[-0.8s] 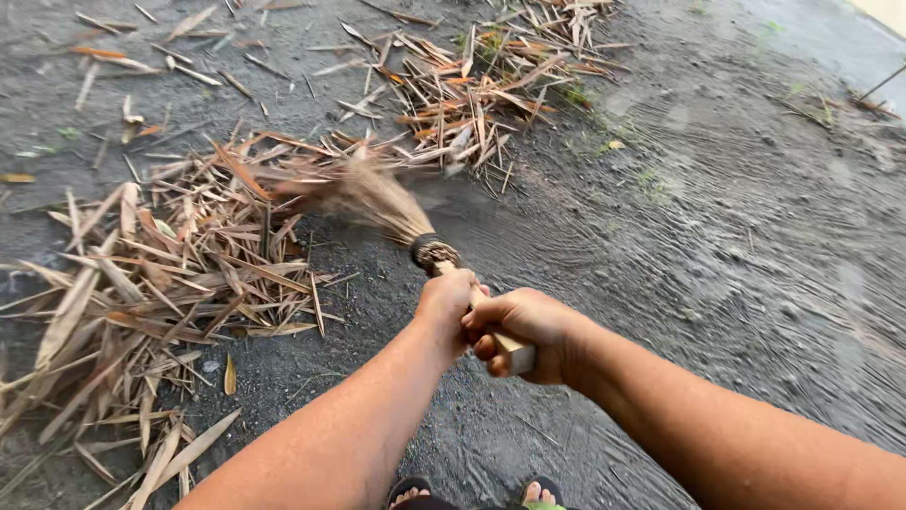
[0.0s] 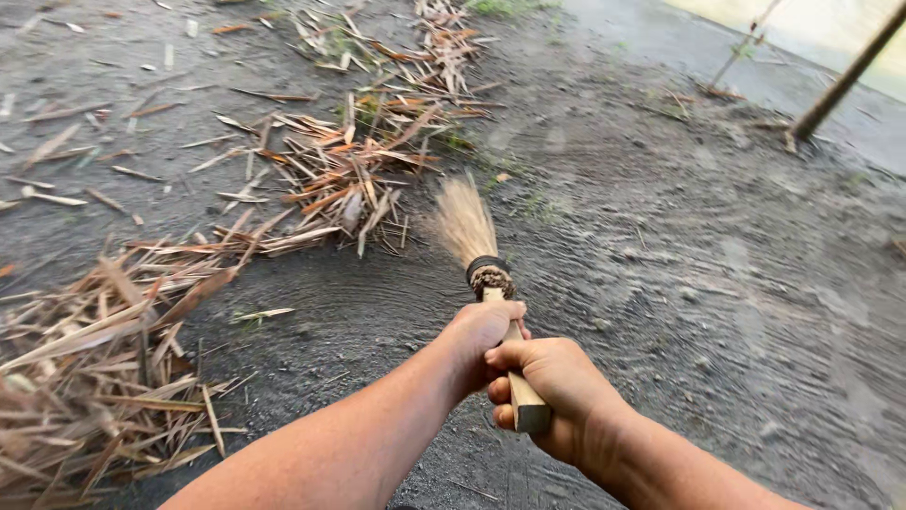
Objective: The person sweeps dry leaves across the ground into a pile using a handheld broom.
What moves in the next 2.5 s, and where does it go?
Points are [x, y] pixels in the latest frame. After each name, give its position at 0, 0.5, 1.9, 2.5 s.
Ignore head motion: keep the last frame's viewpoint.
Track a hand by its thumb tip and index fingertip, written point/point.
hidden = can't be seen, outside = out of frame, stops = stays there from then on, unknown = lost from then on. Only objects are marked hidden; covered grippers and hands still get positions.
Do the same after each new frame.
stick broom with wooden handle: [490, 279] [312, 275] [303, 189] [519, 119]
left hand: [520, 305]/[521, 324] [354, 291]/[362, 305] [362, 204]/[370, 211] [535, 147]/[537, 158]
right hand: [490, 354]/[491, 358] [320, 327]/[327, 331] [378, 211]/[382, 214] [513, 161]/[514, 166]

